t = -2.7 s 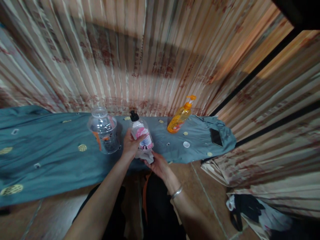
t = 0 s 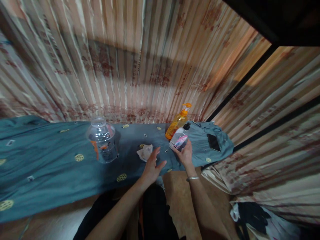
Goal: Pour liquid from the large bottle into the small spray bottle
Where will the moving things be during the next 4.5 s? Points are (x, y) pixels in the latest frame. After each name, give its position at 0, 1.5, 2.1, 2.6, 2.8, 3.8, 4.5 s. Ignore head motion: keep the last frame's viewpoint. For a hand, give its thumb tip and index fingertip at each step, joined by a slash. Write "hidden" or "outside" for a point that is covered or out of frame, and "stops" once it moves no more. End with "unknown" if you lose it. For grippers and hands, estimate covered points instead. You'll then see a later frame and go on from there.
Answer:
small clear bottle with pink label and black pump: (179, 137) (139, 148) stops
large clear bottle with orange label: (103, 141) hidden (115, 149) (116, 151) (115, 150) stops
white bottle cap: hidden (119, 125) (125, 142) (125, 146) (121, 145) (117, 143) (116, 143)
right hand: (174, 146)/(186, 139) (120, 133)/(113, 118) (130, 147)/(124, 137) (129, 149)/(123, 141) (127, 148)/(120, 143) (123, 148)/(116, 141) (124, 147)/(116, 141)

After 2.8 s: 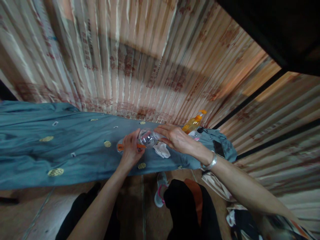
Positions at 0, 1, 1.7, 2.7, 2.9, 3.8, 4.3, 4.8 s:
right hand: (158, 138)/(152, 134) (155, 138)/(149, 132) (156, 137)/(149, 131) (154, 137)/(149, 130) (153, 138)/(151, 132) (152, 137)/(154, 131) (151, 137)/(153, 131) (158, 147)/(159, 138)

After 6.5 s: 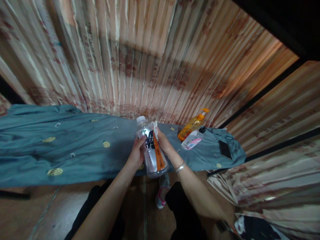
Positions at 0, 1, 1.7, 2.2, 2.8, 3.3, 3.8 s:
large clear bottle with orange label: (151, 149) (153, 152) (144, 142) (132, 132) (133, 132) stops
white tissue: (155, 129) (153, 133) (161, 155) (155, 161) (147, 152) (157, 145) (164, 147)
white bottle cap: (141, 120) (143, 123) (132, 115) (127, 112) (132, 116) (138, 116) (135, 114)
left hand: (147, 137)/(146, 136) (149, 137)/(149, 138) (139, 130)/(138, 131) (140, 134)/(125, 124) (142, 135)/(127, 123) (143, 139)/(131, 127) (141, 140)/(132, 132)
right hand: (156, 125)/(147, 126) (153, 134)/(151, 125) (155, 144)/(149, 146) (158, 154)/(153, 155) (154, 159)/(146, 153) (160, 152)/(155, 147) (170, 153)/(166, 147)

